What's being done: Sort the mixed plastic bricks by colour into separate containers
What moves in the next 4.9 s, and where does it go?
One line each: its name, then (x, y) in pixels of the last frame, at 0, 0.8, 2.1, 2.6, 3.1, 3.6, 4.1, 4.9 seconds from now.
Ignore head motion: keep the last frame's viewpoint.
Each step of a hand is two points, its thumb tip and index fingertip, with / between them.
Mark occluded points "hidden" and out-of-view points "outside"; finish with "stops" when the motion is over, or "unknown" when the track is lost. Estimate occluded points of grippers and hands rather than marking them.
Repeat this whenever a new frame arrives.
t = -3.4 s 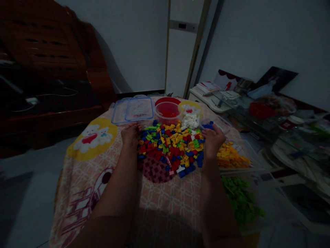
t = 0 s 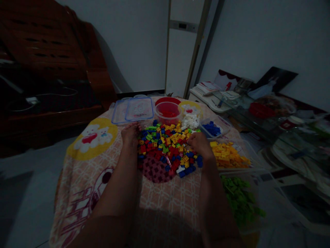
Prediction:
right hand: (188, 142)/(187, 143) (199, 129)/(198, 129) (183, 144)/(178, 140) (183, 138)/(181, 138) (214, 130)/(218, 125) (198, 135)/(197, 137) (191, 137)/(189, 139) (183, 147)/(181, 149)

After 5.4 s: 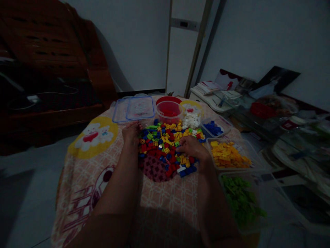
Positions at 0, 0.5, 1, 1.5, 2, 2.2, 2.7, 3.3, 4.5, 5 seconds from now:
small blue brick: hidden hidden hidden (196, 136) (218, 129) hidden hidden hidden hidden hidden
right hand: (177, 151)/(180, 149) (182, 146)/(185, 142) (185, 141)/(188, 138) (192, 132)/(194, 133) (210, 132)/(223, 122) (211, 131)/(215, 122) (180, 150)/(183, 149) (187, 137)/(188, 134) (148, 167)/(141, 171) (176, 142)/(169, 139)

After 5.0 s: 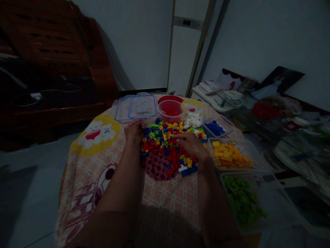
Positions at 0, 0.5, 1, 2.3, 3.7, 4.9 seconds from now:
right hand: (178, 141)/(171, 138) (192, 136)/(187, 133) (190, 142)/(186, 139) (188, 149)/(186, 152) (213, 127)/(214, 126) (189, 138)/(193, 139)

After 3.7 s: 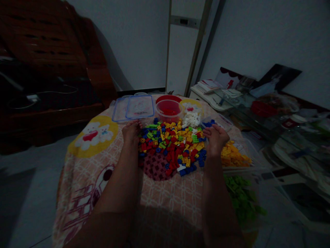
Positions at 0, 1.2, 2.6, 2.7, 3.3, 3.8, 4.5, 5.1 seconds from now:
small red brick: hidden hidden hidden hidden hidden (173, 132) (165, 113) hidden
left hand: (139, 125)/(138, 121) (139, 125)/(138, 122) (160, 126)/(160, 123) (166, 127)/(168, 124) (165, 125)/(166, 124) (173, 134)/(174, 132) (167, 116)/(167, 110) (170, 131)/(172, 129)
right hand: (211, 126)/(212, 125) (187, 137)/(191, 139) (189, 141)/(187, 135) stops

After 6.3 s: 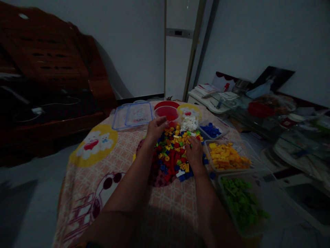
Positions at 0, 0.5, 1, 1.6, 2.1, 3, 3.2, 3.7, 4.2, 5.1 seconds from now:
small red brick: hidden hidden (174, 130) (167, 122) hidden hidden hidden hidden hidden hidden
left hand: (168, 123)/(167, 117) (172, 132)/(176, 128) (171, 131)/(173, 130) (168, 124)/(169, 122) (178, 148)/(177, 142) (167, 122)/(166, 120) unknown
right hand: (187, 144)/(184, 140) (187, 143)/(185, 139) (187, 143)/(184, 140) (188, 143)/(184, 140) (188, 143)/(185, 140) (187, 143)/(185, 140) (188, 143)/(185, 140) (188, 143)/(185, 140) (188, 144)/(184, 139) (195, 144)/(189, 137)

